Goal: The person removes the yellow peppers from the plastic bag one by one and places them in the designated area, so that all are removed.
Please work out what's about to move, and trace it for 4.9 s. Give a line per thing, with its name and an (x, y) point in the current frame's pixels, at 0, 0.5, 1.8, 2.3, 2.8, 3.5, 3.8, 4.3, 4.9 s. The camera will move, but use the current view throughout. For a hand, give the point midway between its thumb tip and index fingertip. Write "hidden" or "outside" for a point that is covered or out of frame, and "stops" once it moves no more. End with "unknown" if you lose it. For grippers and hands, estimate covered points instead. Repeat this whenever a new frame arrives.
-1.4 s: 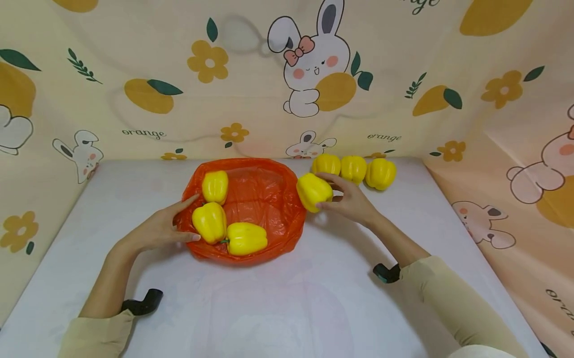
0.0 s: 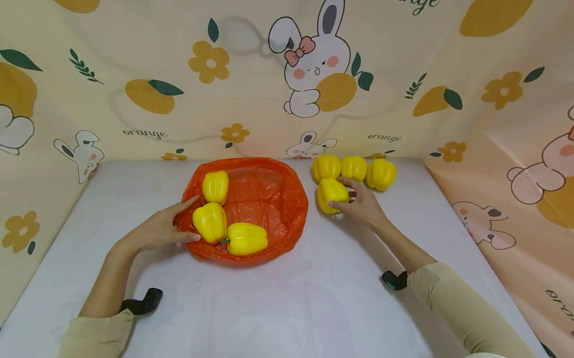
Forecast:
yellow bell pepper: (248, 239) (248, 239) (248, 239) (248, 239) (248, 239) (247, 238) (249, 233) (265, 218) (292, 197)
right hand: (338, 191) (338, 183) (282, 201) (259, 218) (246, 233) (245, 238) (247, 232) (264, 215) (292, 191)

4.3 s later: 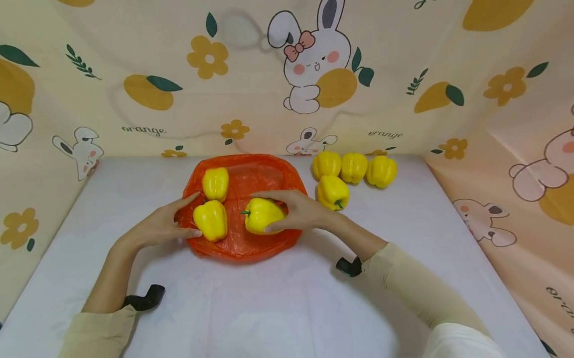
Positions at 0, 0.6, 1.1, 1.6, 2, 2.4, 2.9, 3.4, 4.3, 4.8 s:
yellow bell pepper: (265, 216) (291, 194) (316, 184) (340, 175) (354, 178) (364, 181) (364, 190) (361, 193) stops
right hand: (264, 213) (292, 189) (317, 177) (343, 167) (359, 168) (369, 171) (369, 180) (367, 183) (363, 169) (336, 163)

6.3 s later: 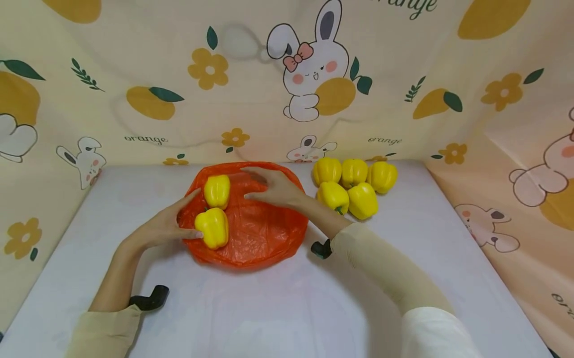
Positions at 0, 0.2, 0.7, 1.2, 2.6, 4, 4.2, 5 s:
yellow bell pepper: (217, 191) (217, 191) (217, 191) (216, 190) (245, 177) (312, 176) (320, 177) (362, 176)
right hand: (248, 183) (241, 187) (230, 187) (225, 187) (254, 173) (323, 174) (330, 176) (376, 173)

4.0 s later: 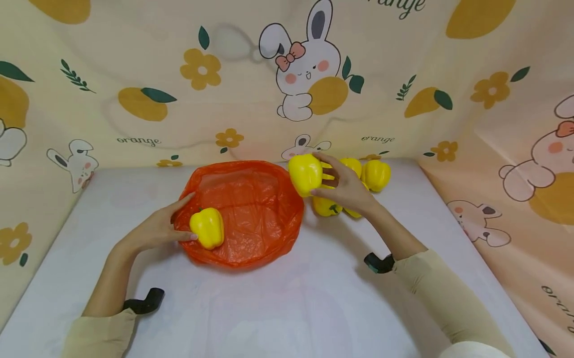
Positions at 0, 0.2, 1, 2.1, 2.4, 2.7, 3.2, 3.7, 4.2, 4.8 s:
yellow bell pepper: (306, 175) (313, 175) (355, 173) (385, 192) (385, 199) stops
right hand: (317, 173) (324, 175) (370, 172) (397, 189) (396, 196) (396, 200) (395, 198) (396, 186) (367, 182) (316, 182)

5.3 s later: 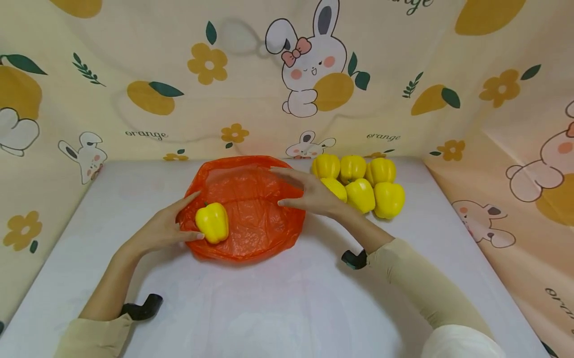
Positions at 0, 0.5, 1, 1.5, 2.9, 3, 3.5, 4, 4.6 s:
yellow bell pepper: (213, 223) (213, 223) (213, 223) (213, 220) (280, 194) (285, 194) (310, 202) (334, 211) (349, 223)
right hand: (279, 187) (246, 202) (225, 216) (220, 217) (291, 191) (296, 190) (322, 200) (347, 210) (363, 221)

